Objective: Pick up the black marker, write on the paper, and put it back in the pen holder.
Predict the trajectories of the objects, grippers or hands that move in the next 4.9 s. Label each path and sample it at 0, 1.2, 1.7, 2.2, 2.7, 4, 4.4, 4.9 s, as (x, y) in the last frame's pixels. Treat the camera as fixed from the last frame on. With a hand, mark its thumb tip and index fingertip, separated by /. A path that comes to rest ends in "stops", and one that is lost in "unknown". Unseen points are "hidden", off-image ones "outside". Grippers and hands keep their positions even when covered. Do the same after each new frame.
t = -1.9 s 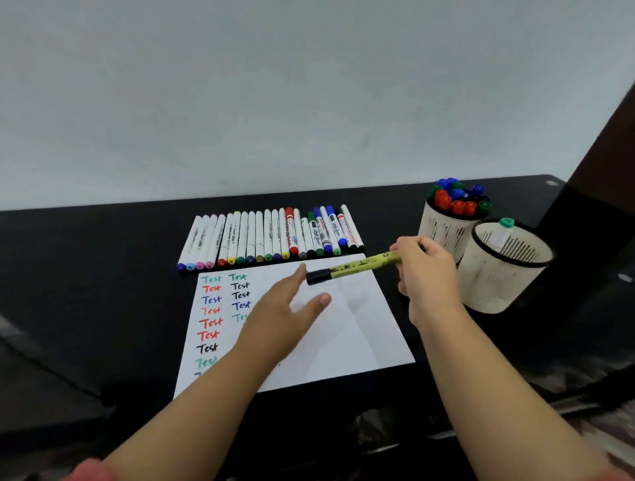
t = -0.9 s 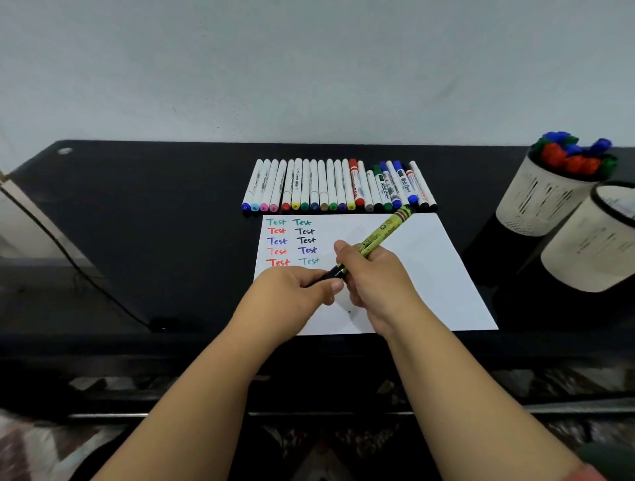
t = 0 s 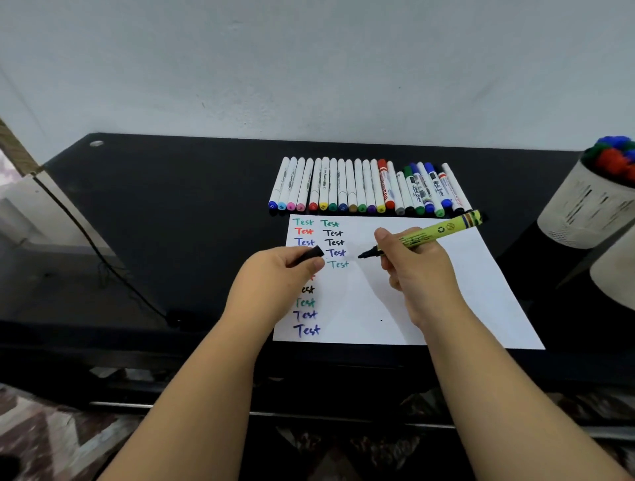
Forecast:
yellow-green marker with black cap: (425, 235) (386, 244) (387, 244) (391, 242) (422, 234) (383, 243) (382, 242) (420, 251)
left hand: (321, 250)/(318, 240) (312, 244)/(309, 233) (314, 244)/(310, 233) (315, 245)/(310, 232) (326, 255)/(325, 240) (348, 260)/(348, 246) (346, 258)/(342, 240) (395, 267)/(388, 246)
right hand: (378, 227)/(389, 246) (344, 246)/(362, 265) (347, 245)/(366, 264) (356, 244)/(371, 262) (375, 227)/(383, 246) (361, 235)/(367, 242) (385, 222)/(398, 225) (430, 248)/(423, 221)

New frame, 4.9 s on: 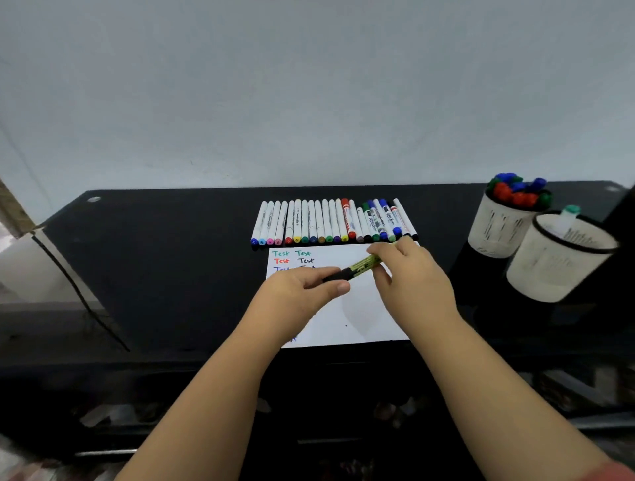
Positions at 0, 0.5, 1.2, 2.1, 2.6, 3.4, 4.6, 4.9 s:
yellow-green marker with black cap: (365, 264) (598, 207) (597, 236) (579, 231) (582, 233) (588, 236) stops
white marker with black ends: (406, 218) (406, 218) (406, 218) (406, 218) (406, 218) (406, 216) (381, 268) (372, 273)
left hand: (346, 275)/(342, 262) (451, 273)/(433, 255) (444, 293)/(422, 262) (442, 294)/(421, 264) (431, 290)/(413, 261) (402, 271)/(385, 243) (340, 276)/(330, 258) (336, 282)/(335, 271)
right hand: (375, 262)/(369, 243) (573, 197)/(572, 179) (569, 228)/(581, 237) (566, 224)/(571, 216) (532, 208)/(531, 203) (413, 230)/(407, 213) (422, 261)/(409, 262) (404, 248)/(412, 263)

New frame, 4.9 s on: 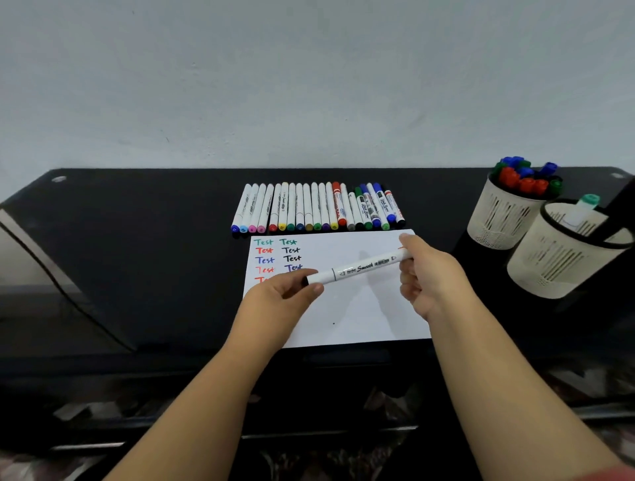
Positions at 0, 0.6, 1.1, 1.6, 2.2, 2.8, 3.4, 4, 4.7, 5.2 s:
white marker with black ends: (361, 267) (360, 266) (362, 259) (346, 252) (323, 246) (356, 240) (352, 266) (338, 270) (344, 268) (347, 268)
left hand: (320, 278)/(319, 265) (329, 280)/(332, 279) (332, 277)/(333, 285) (313, 268)/(314, 281) (287, 276)/(292, 283) (270, 267)/(270, 285) (269, 258)/(272, 260) (272, 260)/(276, 263) stops
right hand: (398, 240)/(406, 256) (356, 246)/(350, 265) (335, 253)/(333, 271) (322, 245)/(316, 263) (296, 245)/(294, 260) (332, 233)/(327, 247) (308, 262)/(319, 271) (299, 267)/(317, 284) (309, 268)/(325, 283) (314, 267)/(329, 282)

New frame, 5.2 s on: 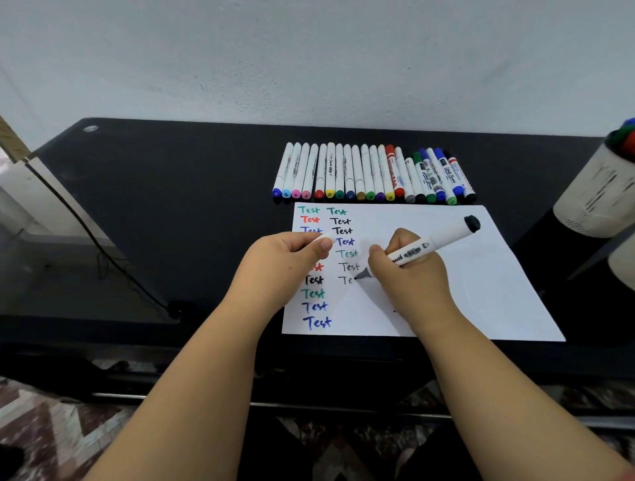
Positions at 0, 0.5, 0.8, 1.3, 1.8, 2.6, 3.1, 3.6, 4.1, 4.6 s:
white marker with black ends: (420, 248) (426, 246) (424, 244) (462, 232) (428, 233) (419, 228) (417, 244) outside outside outside
left hand: (327, 233)/(330, 238) (330, 234)/(330, 239) (337, 240)/(332, 234) (369, 255)/(369, 241) (373, 254)/(374, 235) (373, 246)/(383, 240) (388, 250)/(392, 260) (503, 259)/(471, 226) (543, 277)/(508, 229) (527, 283)/(495, 233)
right hand: (373, 244)/(394, 263) (383, 244)/(401, 261) (384, 247)/(402, 260) (406, 218)/(433, 240) (396, 227)/(400, 234) (404, 216)/(403, 228) (400, 251)/(391, 221) outside outside outside

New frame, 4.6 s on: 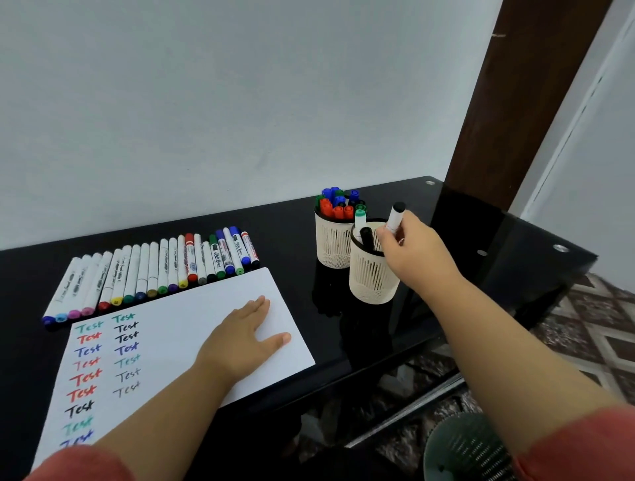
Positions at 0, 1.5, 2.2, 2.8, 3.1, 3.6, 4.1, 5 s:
white marker with black ends: (393, 224) (367, 238) (367, 238) (367, 238) (367, 238) (367, 238) (367, 238) hidden
white marker with red band and black cap: (250, 248) (250, 248) (259, 239) (227, 315) (203, 335) (179, 341) (204, 316) (173, 351)
left hand: (288, 326)/(267, 291) (229, 320)/(213, 289) (226, 320)/(213, 288) (194, 334)/(187, 308) (158, 371)/(164, 355) (138, 380)/(142, 365) (100, 391)/(107, 414) (71, 371)/(81, 361)
right hand: (380, 226)/(388, 233) (257, 254)/(258, 252) (266, 247)/(267, 247) (266, 276)/(250, 287) (232, 293)/(223, 304) (143, 337)/(150, 361) (174, 314)/(175, 329) (125, 359)/(147, 374)

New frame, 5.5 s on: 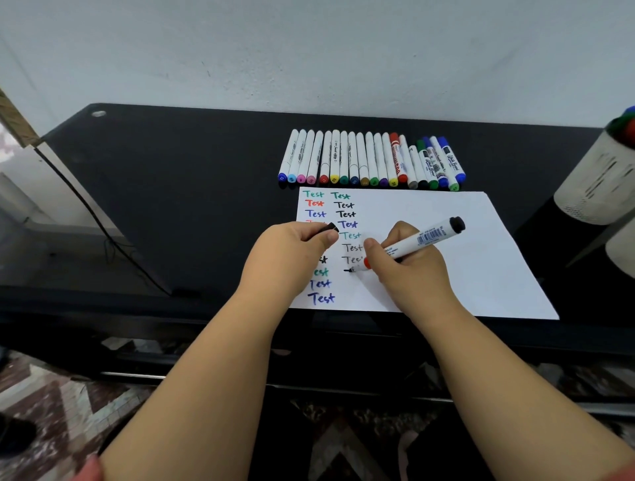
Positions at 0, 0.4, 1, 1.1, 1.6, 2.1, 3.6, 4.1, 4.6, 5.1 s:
white marker with red band and black cap: (410, 246) (415, 244) (424, 241) (425, 241) (453, 231) (434, 227) (416, 223) (465, 218) outside outside
left hand: (335, 224)/(332, 219) (334, 224)/(334, 222) (335, 224)/(333, 220) (335, 224)/(334, 220) (350, 234)/(349, 221) (383, 248)/(384, 225) (377, 235)/(372, 223) (436, 218)/(423, 208) (520, 245)/(488, 212) (497, 259)/(470, 220)
right hand: (368, 238)/(387, 256) (375, 237)/(394, 255) (384, 239)/(403, 257) (388, 237)/(405, 255) (412, 217)/(435, 234) (394, 210)/(414, 229) (439, 194)/(454, 200) (472, 215)/(466, 191) outside outside

